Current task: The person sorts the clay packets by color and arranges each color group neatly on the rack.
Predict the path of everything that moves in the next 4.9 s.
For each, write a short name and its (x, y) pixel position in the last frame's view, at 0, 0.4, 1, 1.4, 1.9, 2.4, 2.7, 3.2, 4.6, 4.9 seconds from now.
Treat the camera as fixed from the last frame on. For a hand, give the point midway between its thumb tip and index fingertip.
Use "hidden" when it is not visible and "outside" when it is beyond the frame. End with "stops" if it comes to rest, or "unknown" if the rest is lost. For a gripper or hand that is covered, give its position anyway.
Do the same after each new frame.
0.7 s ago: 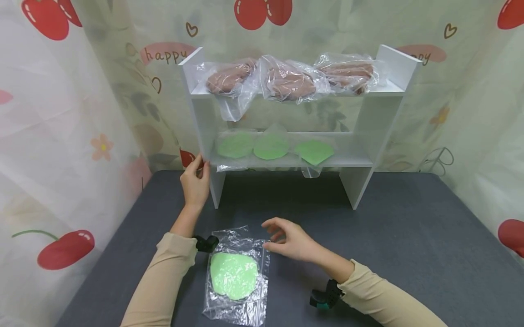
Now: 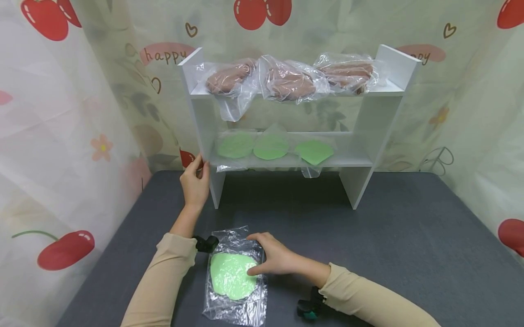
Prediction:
green clay in clear plastic bag: (234, 275) (234, 275) (234, 275) (236, 273) (248, 263) (257, 247) (262, 237) (267, 229) (308, 171) (321, 161)
right hand: (248, 251) (245, 254) (243, 258) (246, 259) (257, 250) (266, 235) (272, 226) (278, 217) (321, 167) (334, 158)

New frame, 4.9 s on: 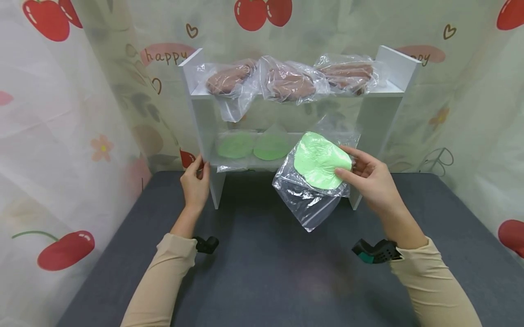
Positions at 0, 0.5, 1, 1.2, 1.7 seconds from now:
green clay in clear plastic bag: (321, 162) (335, 153) (342, 147) (341, 147) hidden
right hand: (335, 159) (349, 151) stops

